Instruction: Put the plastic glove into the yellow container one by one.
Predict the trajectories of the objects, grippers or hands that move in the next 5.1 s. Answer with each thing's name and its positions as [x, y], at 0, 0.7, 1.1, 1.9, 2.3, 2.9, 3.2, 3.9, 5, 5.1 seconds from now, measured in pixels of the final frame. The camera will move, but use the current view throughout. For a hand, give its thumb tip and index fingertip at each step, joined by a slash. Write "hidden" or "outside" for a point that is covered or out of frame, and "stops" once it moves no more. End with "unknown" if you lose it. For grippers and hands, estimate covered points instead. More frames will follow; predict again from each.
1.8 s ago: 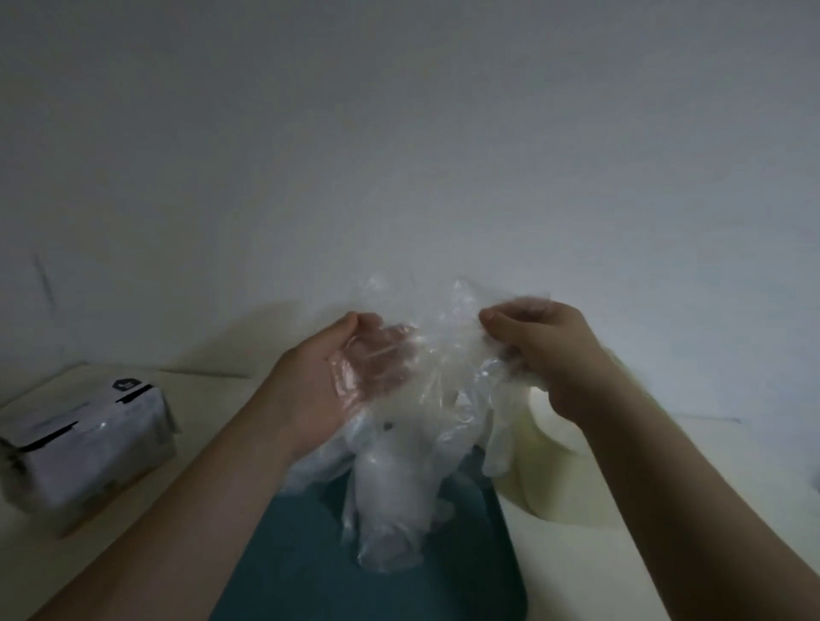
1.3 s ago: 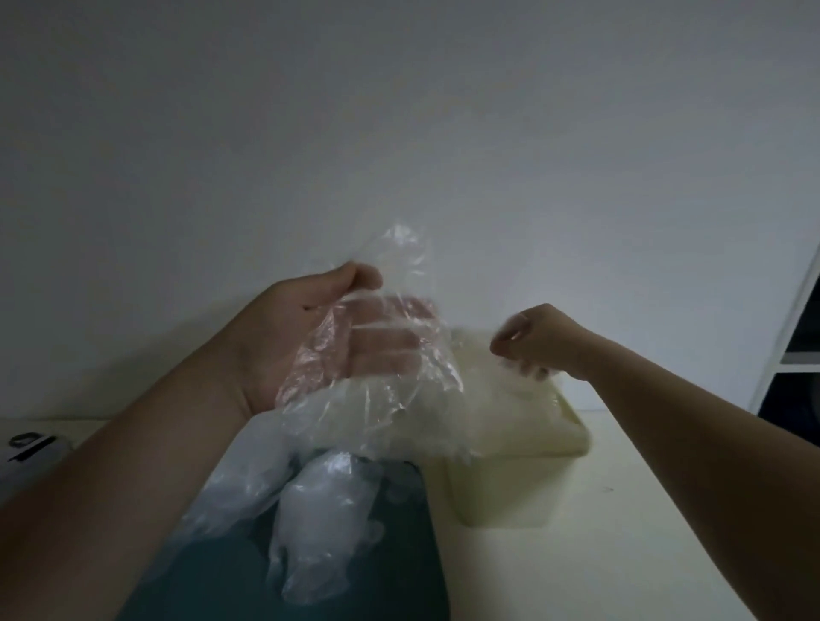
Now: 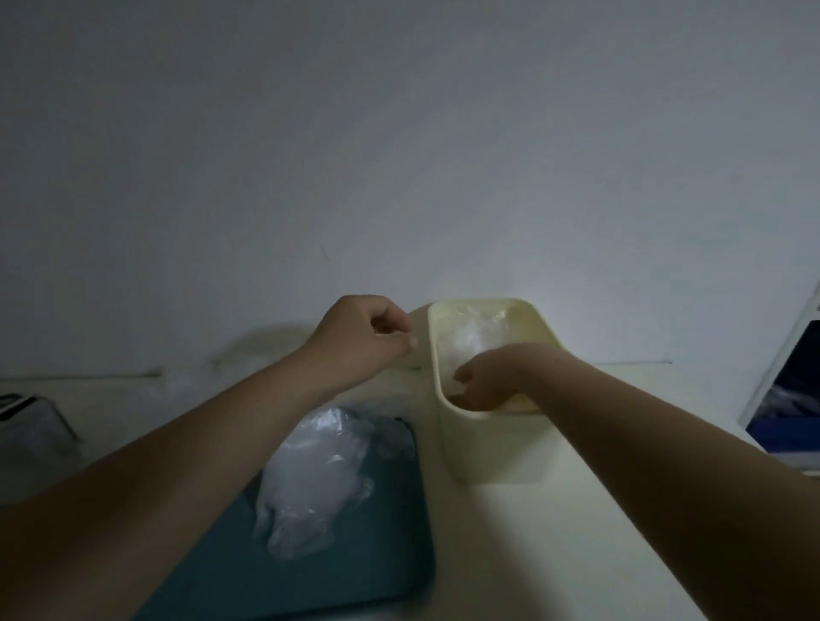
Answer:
clear plastic glove: [471, 348] [460, 366] [460, 366] [460, 366] [460, 366] [460, 366] [460, 366] [460, 366] hidden hidden
clear plastic glove: [311, 480] [308, 470] [293, 387] [330, 380] [366, 371] [344, 399] [333, 438] [333, 417] [524, 360] [530, 368]
clear plastic glove: hidden hidden [263, 486] [263, 486] [281, 488] [257, 436] [219, 409] [208, 407] [439, 274] [477, 297]
left hand: [413, 339]/[412, 332] [296, 480]/[288, 485] [263, 354]/[278, 361] [270, 383]/[279, 388] [318, 467]/[314, 450] [253, 377]/[260, 387] [249, 370]/[252, 368] [255, 376]/[276, 372] [399, 227]/[421, 237] [432, 247]/[444, 257]
right hand: [444, 398]/[459, 375] [323, 400]/[325, 414] [292, 339]/[317, 304] [314, 342]/[323, 362] [340, 313]/[347, 336] [317, 351]/[311, 375] [285, 382]/[284, 389] [304, 364]/[307, 384] [492, 292]/[503, 287] [509, 296]/[516, 284]

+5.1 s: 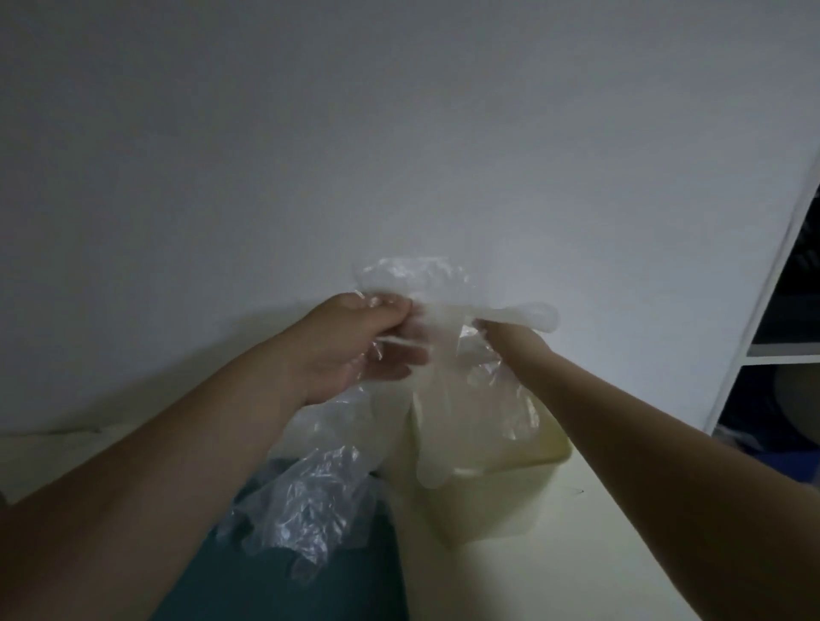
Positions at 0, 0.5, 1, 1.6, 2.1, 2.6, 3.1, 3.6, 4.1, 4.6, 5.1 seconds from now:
clear plastic glove: [451, 359] [482, 405] [450, 397] stops
clear plastic glove: [314, 510] [314, 510] [314, 510] [312, 525] [242, 444] [244, 447] [262, 456] [308, 453] [296, 480] [252, 503] [298, 485]
clear plastic glove: hidden hidden hidden hidden [286, 545] [286, 545] [286, 545] [294, 548] [225, 430] [238, 429] [232, 446]
left hand: [407, 305]/[418, 315] [452, 380]/[456, 378] [401, 359]/[403, 343] [278, 504]/[285, 475] [238, 418]/[258, 424] [195, 399]/[295, 432] [257, 453]/[270, 448] [302, 545]/[316, 536] [219, 416]/[233, 413] [237, 426]/[242, 431] [179, 386]/[240, 402]
right hand: [479, 347]/[485, 334] [520, 306]/[507, 285] [429, 450]/[435, 415] [348, 399]/[350, 397] [262, 467]/[305, 384] [288, 410]/[284, 423] [281, 421]/[281, 433] [315, 390]/[317, 410] [303, 404]/[296, 425] [258, 418]/[250, 412] [305, 403]/[293, 417]

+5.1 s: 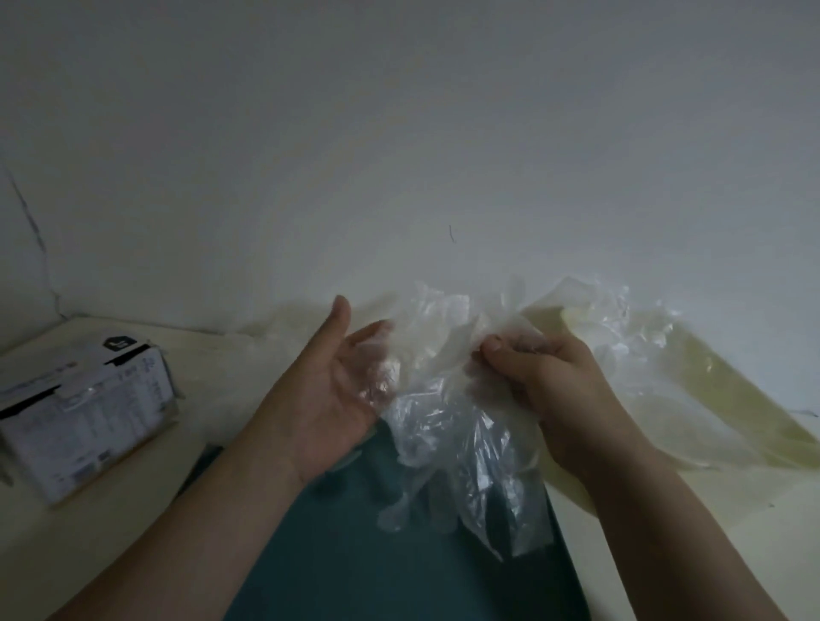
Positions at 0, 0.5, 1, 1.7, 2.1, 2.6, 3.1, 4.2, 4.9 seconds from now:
clear plastic glove: [493, 435] [481, 418] [524, 425] [672, 377] [686, 409] hidden hidden hidden hidden
clear plastic glove: [416, 378] [410, 406] [447, 432] [551, 403] [678, 346] [659, 393] [627, 360] [664, 387] [664, 387]
clear plastic glove: hidden hidden hidden hidden hidden hidden [493, 433] [435, 417] [430, 384]
left hand: [362, 303]/[405, 332] [365, 323]/[377, 319] [453, 335]/[479, 328] [566, 266]/[575, 275] [723, 179]/[720, 181] [638, 335]/[643, 312] [621, 335]/[613, 305] [425, 459]/[407, 462] [394, 372]/[399, 382]
right hand: [486, 345]/[474, 358] [493, 349]/[490, 379] [503, 350]/[485, 350] [689, 289]/[698, 318] [657, 323]/[678, 271] [734, 333]/[715, 295] [600, 429]/[579, 377] [445, 481]/[434, 422] [470, 347]/[463, 362]

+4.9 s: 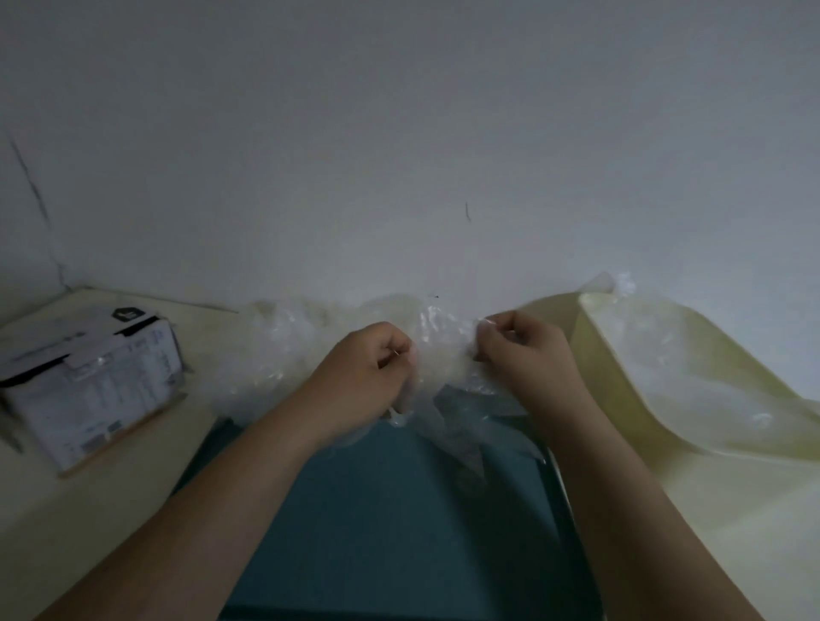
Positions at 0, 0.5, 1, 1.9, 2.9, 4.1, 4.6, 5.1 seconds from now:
clear plastic glove: [442, 365] [448, 325] [400, 390] [402, 475] [432, 442] [790, 334] [685, 386] [657, 348]
left hand: [407, 351]/[412, 361] [441, 365]/[435, 308] [413, 322]/[404, 325] [429, 406]/[448, 394] [394, 354]/[394, 359] outside [712, 316]/[686, 313] [665, 276]/[658, 274]
right hand: [485, 328]/[477, 343] [481, 339]/[463, 348] [518, 274]/[513, 270] [454, 380]/[446, 371] [461, 353]/[441, 333] [752, 310]/[742, 324] outside/[798, 271] [617, 404]/[604, 334]

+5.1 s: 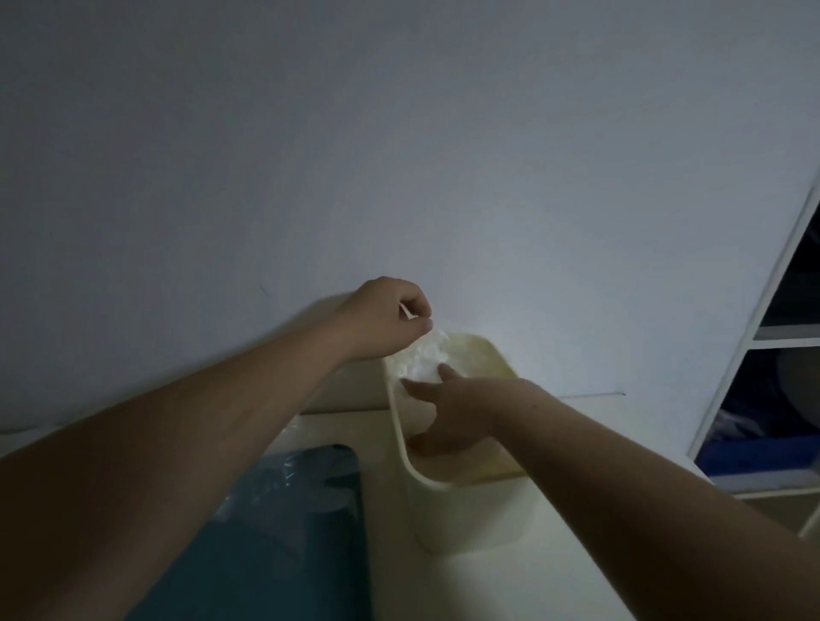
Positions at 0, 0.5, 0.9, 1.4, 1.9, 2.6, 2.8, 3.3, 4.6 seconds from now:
clear plastic glove: [433, 384] [439, 411] stops
clear plastic glove: [295, 484] [297, 519] [245, 521] [179, 478] [138, 445] [156, 514] [181, 499] [134, 532] [210, 484]
pile of clear plastic gloves: [93, 479] [93, 479] [93, 479] [93, 479] [93, 479] [60, 527] [97, 525] outside outside
left hand: [430, 318]/[427, 317] [328, 482]/[320, 471] [233, 551]/[222, 572] [197, 470]/[191, 439] [128, 406]/[118, 412] [108, 494]/[102, 429] [149, 488]/[149, 440] [69, 437]/[77, 426] [37, 340]/[60, 355]
right hand: [404, 446]/[402, 377] [409, 413]/[408, 383] [267, 531]/[249, 472] [242, 437]/[236, 449] [256, 433]/[265, 427] [189, 451]/[192, 478] [214, 434]/[203, 438] [173, 460]/[165, 485] [198, 399]/[209, 420]

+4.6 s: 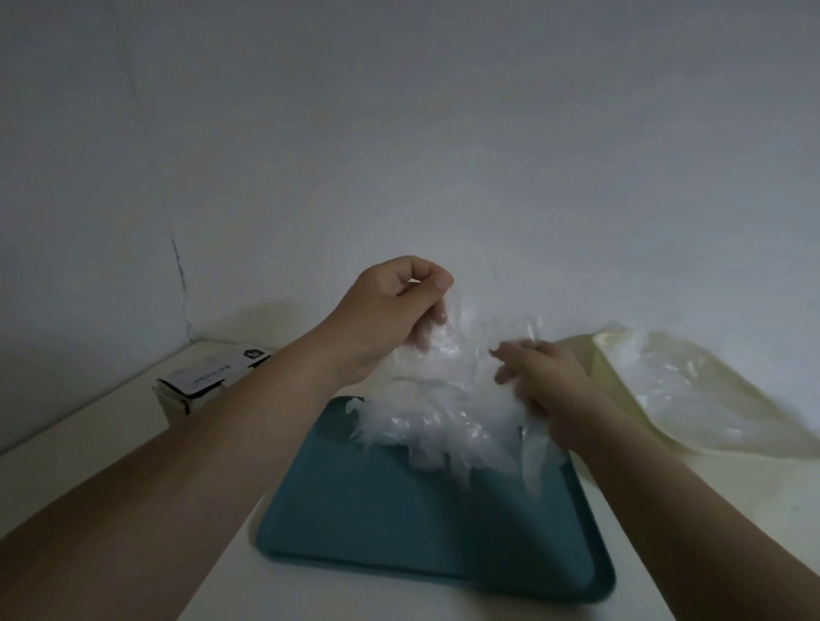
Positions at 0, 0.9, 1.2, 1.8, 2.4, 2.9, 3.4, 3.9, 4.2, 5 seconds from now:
clear plastic glove: [525, 397] [545, 484] [550, 465] [565, 464] [566, 426] [578, 399] [571, 404] [576, 399] [582, 378] [667, 370]
clear plastic glove: [442, 346] [457, 393] [461, 382] [478, 397] [481, 385] [506, 348] [519, 358] [510, 364] [535, 343] [518, 356]
left hand: [439, 281]/[446, 292] [445, 329]/[433, 343] [429, 341]/[426, 341] [469, 349]/[458, 342] [447, 306]/[429, 308] [450, 395]/[447, 392] [526, 391]/[524, 308] [472, 468]/[457, 466] [435, 336]/[409, 360] [500, 287]/[514, 304]
right hand: [494, 342]/[492, 360] [494, 363]/[489, 381] [522, 369]/[514, 382] [478, 360]/[477, 376] [503, 329]/[500, 347] [541, 295]/[532, 305] [519, 292]/[512, 312] [546, 297]/[539, 316] [584, 280]/[574, 300] [634, 269]/[616, 291]

